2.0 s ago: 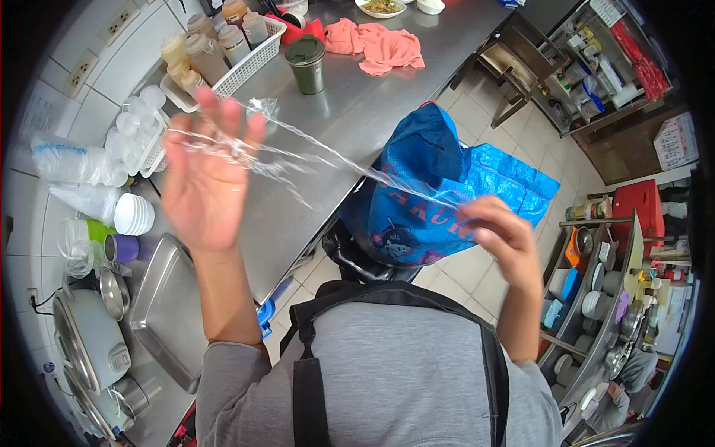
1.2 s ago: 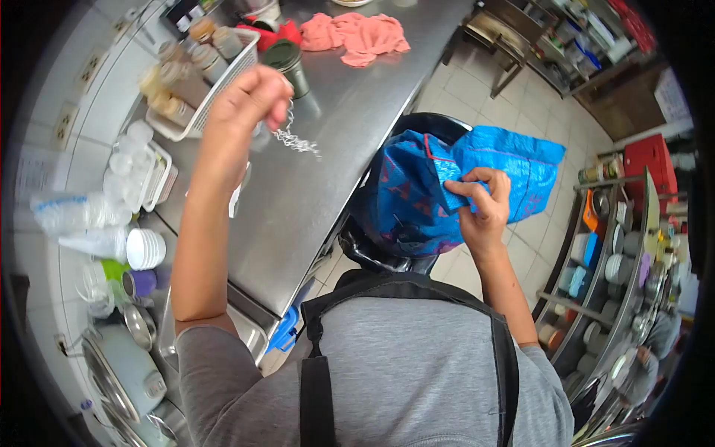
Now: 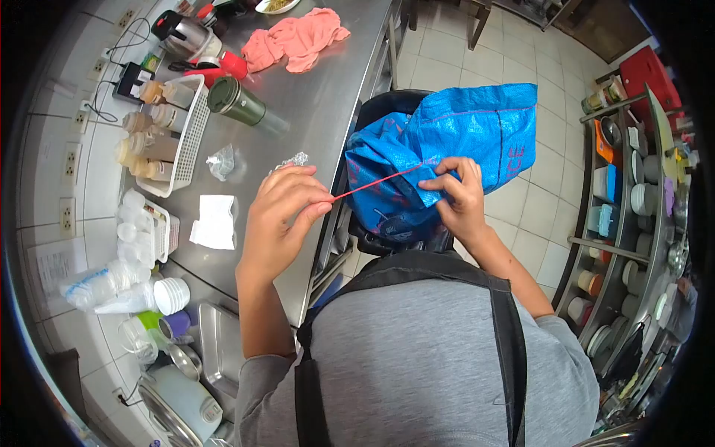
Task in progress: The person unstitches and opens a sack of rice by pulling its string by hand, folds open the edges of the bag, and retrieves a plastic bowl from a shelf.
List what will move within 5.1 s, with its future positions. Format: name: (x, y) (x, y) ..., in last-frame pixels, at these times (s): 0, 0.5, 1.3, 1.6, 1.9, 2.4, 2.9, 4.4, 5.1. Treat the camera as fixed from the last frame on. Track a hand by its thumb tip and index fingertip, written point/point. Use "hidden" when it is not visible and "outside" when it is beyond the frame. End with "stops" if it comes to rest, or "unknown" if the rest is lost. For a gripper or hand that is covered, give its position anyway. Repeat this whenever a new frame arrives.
blue woven rice sack: (438, 154) (462, 160) (474, 153) (473, 149) (471, 146) (472, 146) (474, 147) (483, 149) (481, 150)
red string: (378, 181) (418, 204) (415, 189) (410, 186) (408, 182) (408, 183) (411, 186) (420, 173) (424, 169)
left hand: (326, 204)/(324, 201) (411, 211)/(403, 204) (393, 190)/(389, 183) (383, 189)/(380, 179) (379, 193)/(377, 171) (383, 191)/(382, 176) (385, 190)/(382, 180) (398, 179)/(391, 173) (388, 174)/(381, 162)
right hand: (432, 195)/(425, 188) (413, 205)/(410, 194) (408, 189)/(405, 186) (408, 185)/(402, 182) (407, 187)/(401, 180) (404, 188)/(402, 180) (404, 194)/(404, 184) (418, 177)/(425, 171) (422, 173)/(429, 166)

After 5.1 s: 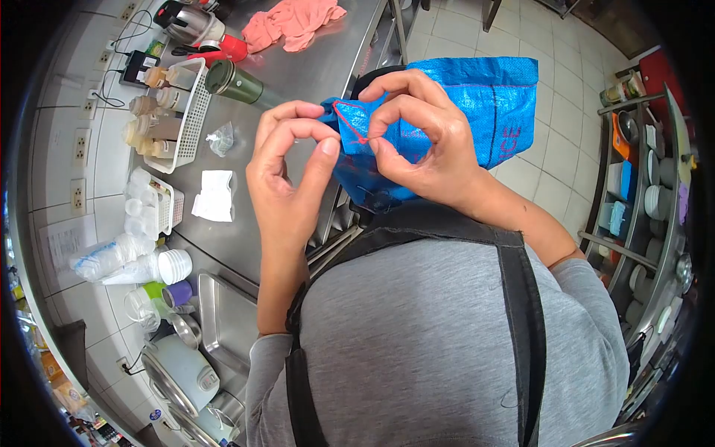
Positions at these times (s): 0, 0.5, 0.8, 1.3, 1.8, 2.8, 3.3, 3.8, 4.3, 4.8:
blue woven rice sack: (447, 121) (448, 122) (444, 123) (443, 127) (441, 126) (431, 122) (431, 118) stops
red string: (360, 139) (358, 144) (359, 144) (354, 148) (344, 148) (304, 159) (300, 159) (317, 154) (322, 153) (328, 151)
left hand: (339, 146)/(331, 134) (339, 147)/(335, 143) (344, 149)/(338, 129) (336, 147)/(333, 143) (336, 155)/(332, 149) (274, 168)/(274, 162) (263, 167)/(264, 160) (255, 173)/(255, 167) (331, 168)/(303, 145) (324, 162)/(311, 151)
right hand: (378, 145)/(382, 137) (378, 147)/(380, 141) (374, 148)/(378, 141) (374, 152)/(376, 144) (369, 155)/(357, 131) (328, 160)/(326, 150) (330, 157)/(327, 149) (330, 156)/(330, 146) (334, 157)/(334, 145) (339, 151)/(341, 139)

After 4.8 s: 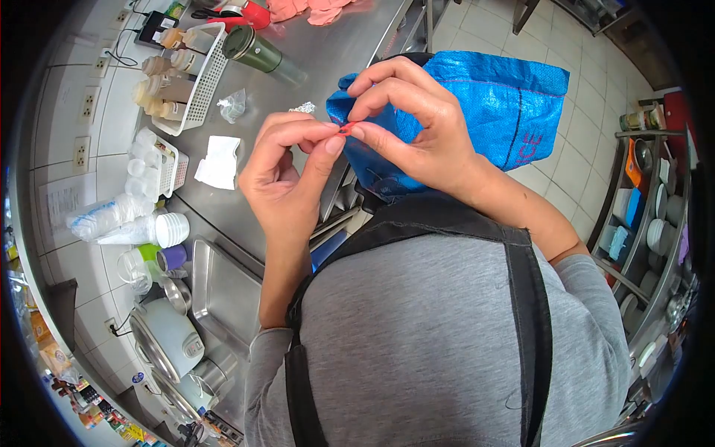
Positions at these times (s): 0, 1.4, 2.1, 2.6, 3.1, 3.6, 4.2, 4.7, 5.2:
blue woven rice sack: (465, 114) (454, 127) (446, 126) (430, 123) (430, 118) (424, 115) (419, 111) (408, 113) (412, 113)
red string: (345, 130) (372, 131) (364, 123) (370, 109) (386, 108) (385, 107) (381, 102) stops
left hand: (340, 141)/(327, 128) (363, 136)/(355, 130) (357, 138)/(350, 127) (345, 123)/(346, 101) (375, 112)/(374, 101) (372, 112)/(369, 99) stops
right hand: (357, 131)/(361, 119) (386, 128)/(389, 124) (390, 123)/(389, 112) (381, 125)/(383, 116) (387, 119)/(396, 101) (392, 110)/(396, 102) (410, 110)/(395, 97) (419, 94)/(414, 81) (396, 110)/(395, 96)

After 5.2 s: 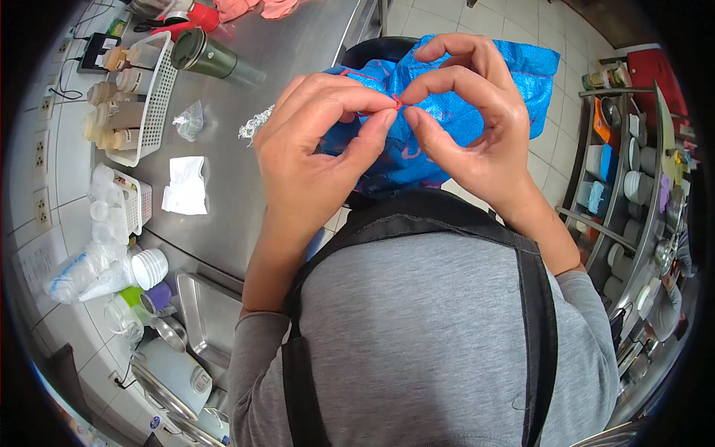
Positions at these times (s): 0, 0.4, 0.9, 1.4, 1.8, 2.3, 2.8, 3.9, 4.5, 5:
blue woven rice sack: (436, 116) (429, 110) (416, 104) (417, 100) (423, 97) (424, 101) (425, 104) (424, 102) (419, 102) (427, 103)
red string: (398, 103) (394, 101) (392, 93) (390, 87) (392, 86) (392, 93) (395, 89) stops
left hand: (380, 113)/(381, 98) (379, 109)/(376, 96) (373, 97)/(368, 89) (370, 93)/(366, 86) (374, 91)/(370, 86) (378, 96)/(373, 92) stops
right hand: (414, 113)/(415, 97) (408, 107)/(409, 96) (425, 109)/(420, 99) (408, 89)/(412, 77) (419, 101)/(415, 82) (413, 104)/(407, 88) (412, 101)/(414, 93) (412, 98)/(405, 83) (421, 92)/(423, 84) (424, 104)/(416, 82)

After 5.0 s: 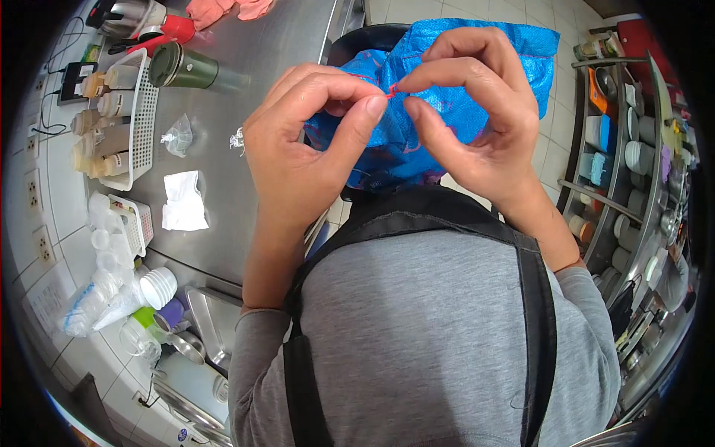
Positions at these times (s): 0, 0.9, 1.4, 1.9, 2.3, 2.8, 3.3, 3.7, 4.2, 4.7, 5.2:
blue woven rice sack: (430, 105) (428, 105) (429, 102) (421, 107) (430, 110) (431, 112) (432, 112) (433, 111) (443, 113) (467, 110) (515, 99)
red string: (393, 91) (390, 90) (387, 94) (382, 93) (381, 97) (387, 103) (385, 109) (384, 113) (384, 115) (400, 117) (426, 86)
left hand: (377, 100)/(368, 96) (373, 100)/(366, 95) (357, 99)/(357, 95) (364, 98)/(359, 97) (366, 98)/(361, 98) (373, 110)/(367, 108) (374, 114)/(368, 115) (363, 113)/(367, 92) (367, 114)/(367, 101) (386, 117)/(386, 111) (414, 109)/(427, 88)
right hand: (426, 104)/(416, 83) (413, 102)/(405, 66) (417, 95)/(416, 77) (431, 92)/(423, 73) (407, 114)/(407, 95) (407, 111)/(411, 90) (406, 118)/(410, 98) (402, 119)/(407, 103) (402, 117)/(409, 104) (412, 122)/(415, 117) (438, 107)/(439, 103)

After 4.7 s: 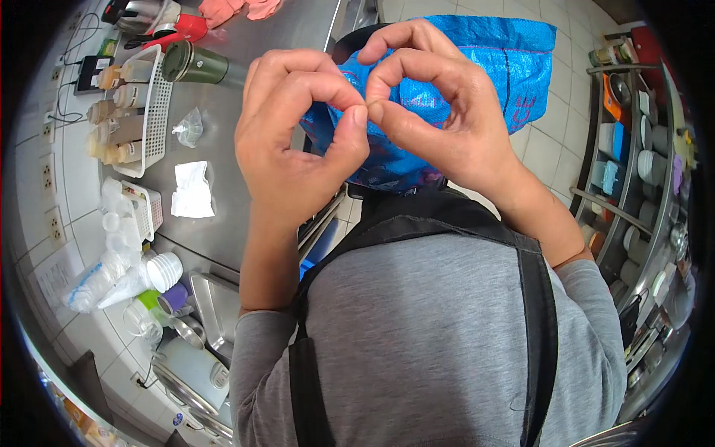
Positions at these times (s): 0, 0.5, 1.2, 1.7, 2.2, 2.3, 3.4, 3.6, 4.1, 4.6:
blue woven rice sack: (433, 98) (491, 88) (395, 82) (381, 86) (372, 86) (374, 89) (417, 131) (415, 133) (405, 108) (405, 95)
red string: (366, 107) (390, 77) (307, 85) (296, 84) (301, 109) (292, 84) (329, 134) (297, 122) (250, 132) (247, 124)
left hand: (354, 108)/(350, 101) (380, 99)/(387, 78) (306, 109)/(291, 97) (316, 131)/(305, 91) (287, 137)/(261, 102) (310, 131)/(283, 96) (315, 135)/(315, 114) (286, 135)/(283, 122) (212, 151)/(210, 142) (202, 147)/(201, 137)
right hand: (379, 111)/(381, 106) (405, 96)/(408, 93) (323, 111)/(328, 104) (330, 113)/(334, 108) (324, 110)/(327, 105) (324, 112)/(327, 107) (349, 151)/(351, 135) (328, 157)/(316, 117) (282, 133)/(287, 123) (283, 124)/(286, 114)

